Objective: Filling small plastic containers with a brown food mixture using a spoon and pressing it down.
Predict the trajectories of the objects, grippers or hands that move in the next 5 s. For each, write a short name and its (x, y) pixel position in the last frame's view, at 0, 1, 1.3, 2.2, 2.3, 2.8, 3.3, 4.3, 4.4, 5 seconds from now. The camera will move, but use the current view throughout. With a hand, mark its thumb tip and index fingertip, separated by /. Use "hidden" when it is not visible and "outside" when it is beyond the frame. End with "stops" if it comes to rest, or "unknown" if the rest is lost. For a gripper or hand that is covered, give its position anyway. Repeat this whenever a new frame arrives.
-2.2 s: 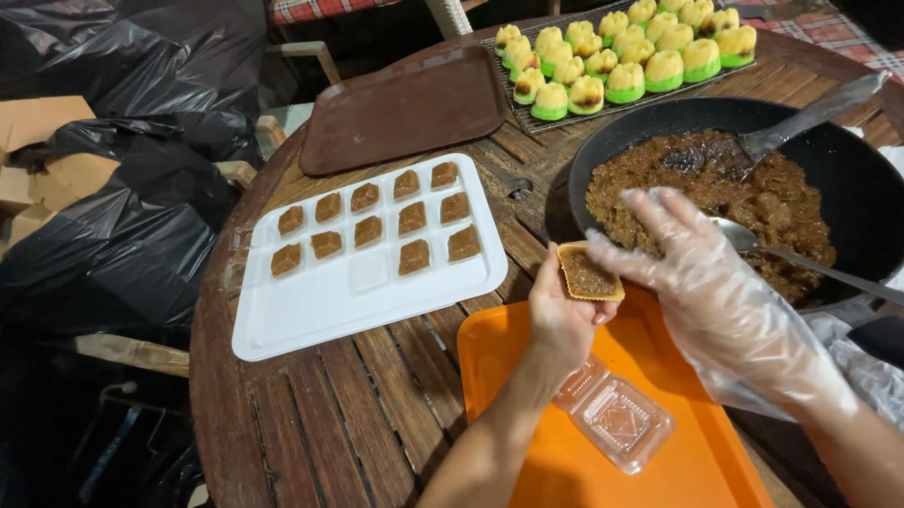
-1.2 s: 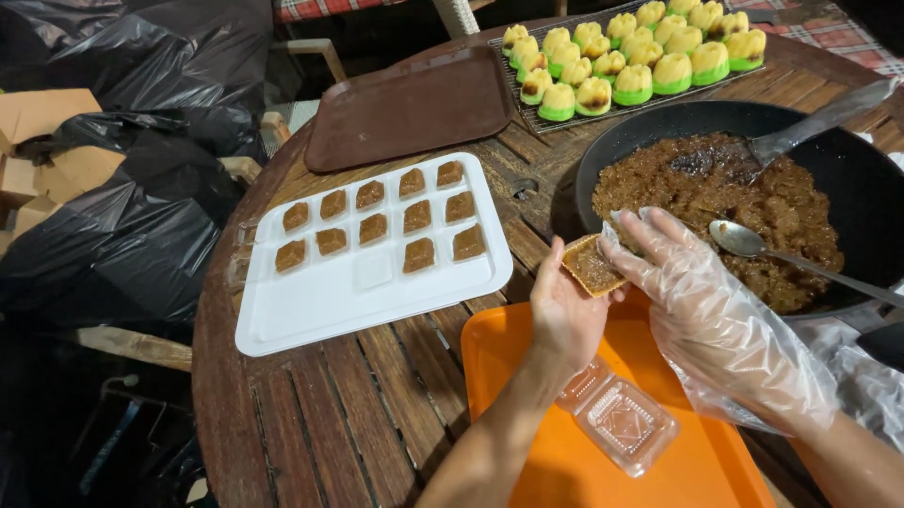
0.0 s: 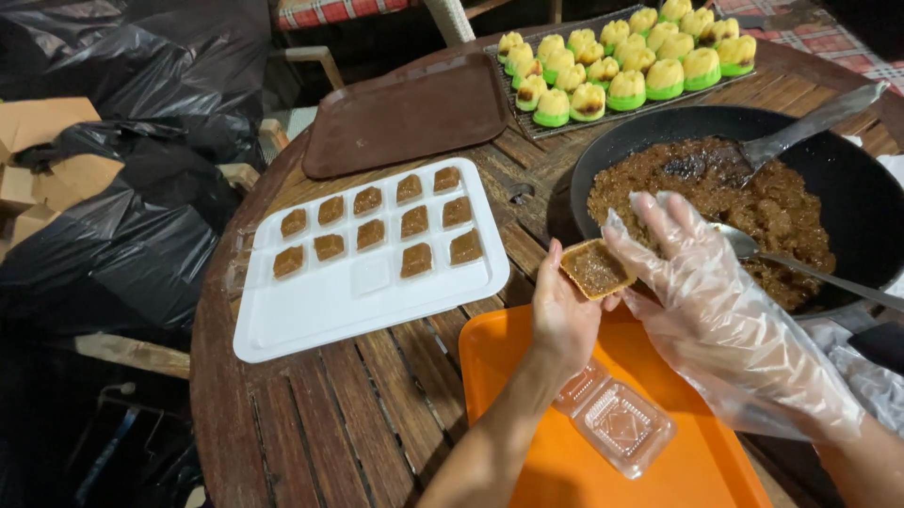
left hand: (555, 249)/(599, 249) (569, 248)/(612, 247) (566, 249)/(622, 242) (569, 250)/(593, 245) (592, 291)/(554, 239) (568, 243)/(594, 253) (567, 242)/(629, 251) (560, 239)/(609, 254) (557, 238)/(604, 249) (550, 245)/(601, 244)
right hand: (640, 293)/(611, 233) (589, 331)/(590, 261) (594, 342)/(594, 263) (609, 333)/(596, 253) (626, 317)/(615, 255) (622, 325)/(608, 278) (607, 337)/(598, 273) (699, 269)/(653, 218) (634, 304)/(621, 240) (640, 278)/(624, 220)

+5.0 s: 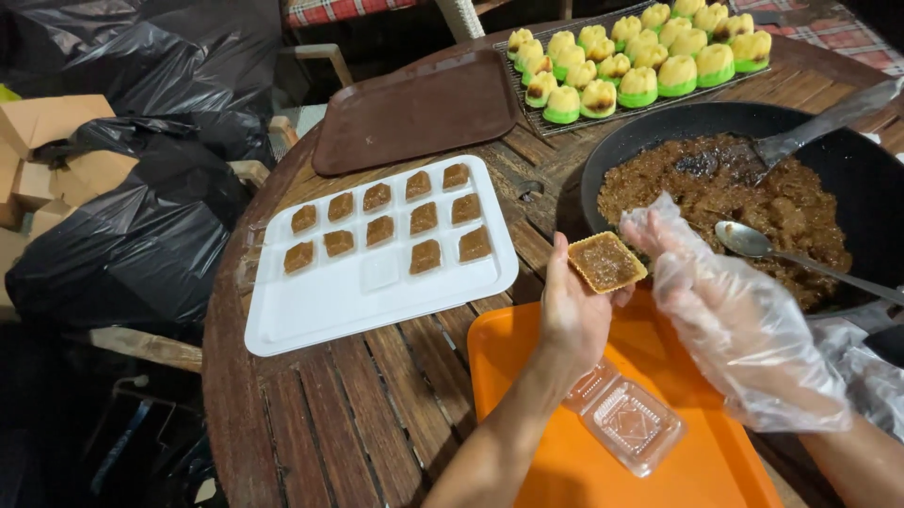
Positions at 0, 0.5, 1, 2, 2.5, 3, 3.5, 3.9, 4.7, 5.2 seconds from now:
small yellow square mold: (606, 262) (609, 279) (611, 286) (601, 274) (637, 273) (714, 304) (751, 280) (733, 280) (738, 285) (735, 289)
stack of clear plastic clamshell containers: (621, 415) (621, 415) (621, 415) (621, 415) (621, 415) (621, 415) (621, 415) (607, 391) stops
left hand: (559, 244)/(610, 244) (575, 250)/(617, 247) (595, 266)/(595, 246) (570, 243)/(622, 239) (599, 239)/(630, 251) (714, 251)/(706, 274) (680, 409)/(667, 373) (688, 459)/(674, 417) (660, 433)/(664, 410) (678, 454)/(671, 428)
right hand: (650, 277)/(634, 220) (647, 309)/(622, 242) (623, 316)/(609, 247) (613, 334)/(599, 256) (704, 247)/(688, 219) (802, 340)/(739, 274) (804, 271)/(736, 244) (780, 269)/(718, 248) stops

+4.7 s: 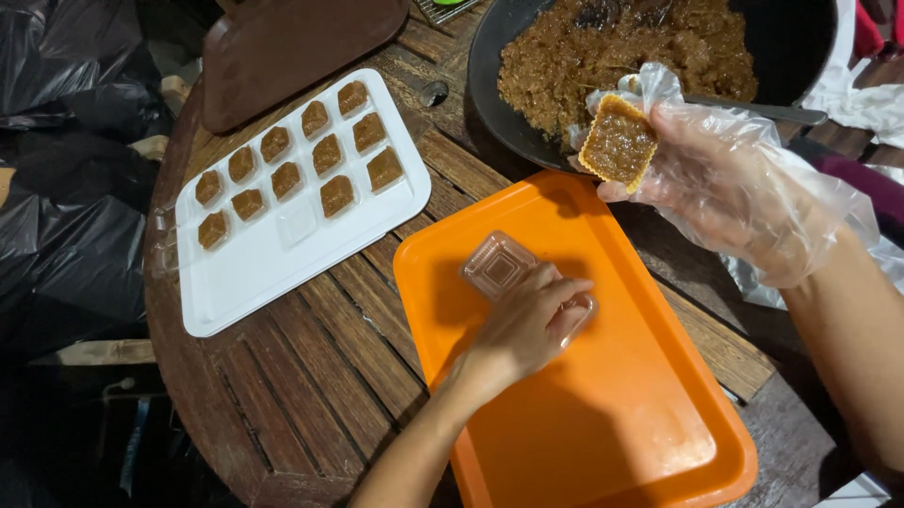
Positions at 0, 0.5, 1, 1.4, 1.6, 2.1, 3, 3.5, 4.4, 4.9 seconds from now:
stack of clear plastic clamshell containers: (525, 285) (529, 283) (533, 279) (537, 280) (539, 279) (537, 280) (545, 281) (547, 284) (614, 412) (603, 407)
left hand: (580, 311)/(587, 288) (598, 326)/(590, 304) (602, 323)/(594, 302) (596, 326)/(595, 302) (596, 329)/(599, 309) (596, 330)/(604, 316) (520, 228)/(523, 217) (520, 231)/(523, 220) (630, 408)/(607, 379) (602, 461)/(639, 436)

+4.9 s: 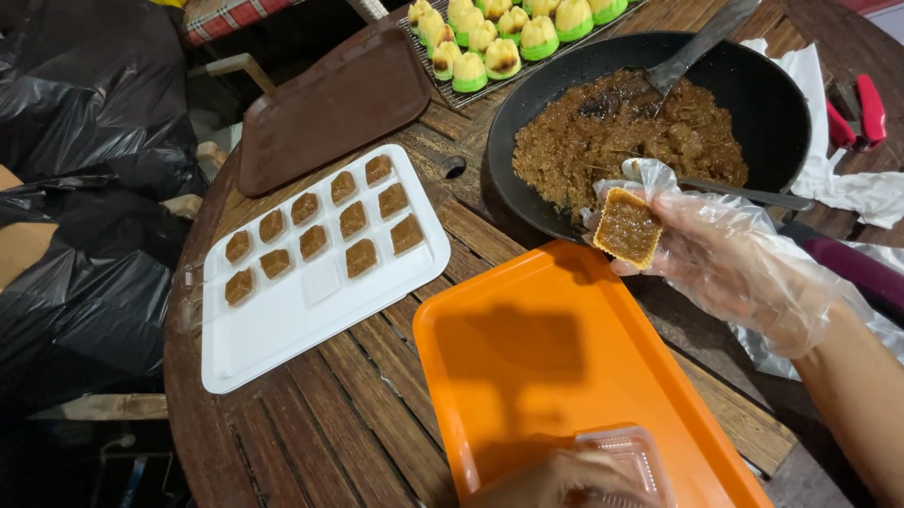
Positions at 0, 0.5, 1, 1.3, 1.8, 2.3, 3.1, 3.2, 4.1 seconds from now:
small yellow square mold: (629, 229) (626, 225) (610, 258) (597, 258) (574, 257) (555, 297) (572, 303) (573, 304) (547, 298)
stack of clear plastic clamshell containers: (621, 474) (609, 461) stops
clear plastic clamshell container: hidden (539, 376) (540, 289) (542, 272) (533, 260) (520, 257) (524, 259) (523, 261) (511, 256)
left hand: outside/(659, 505) (523, 344)/(543, 318) (469, 252)/(502, 236) (531, 255)/(572, 248) (488, 249)/(557, 240) (495, 252)/(567, 261) (513, 249)/(577, 258) (513, 247)/(578, 259) (501, 245)/(567, 257)
right hand: (654, 200)/(603, 190) (656, 239)/(642, 191) (649, 299)/(640, 241) (644, 301)/(625, 244) (570, 274)/(557, 233) (572, 291)/(551, 256) (600, 282)/(594, 272) (604, 282)/(598, 274) (575, 297)/(562, 300)

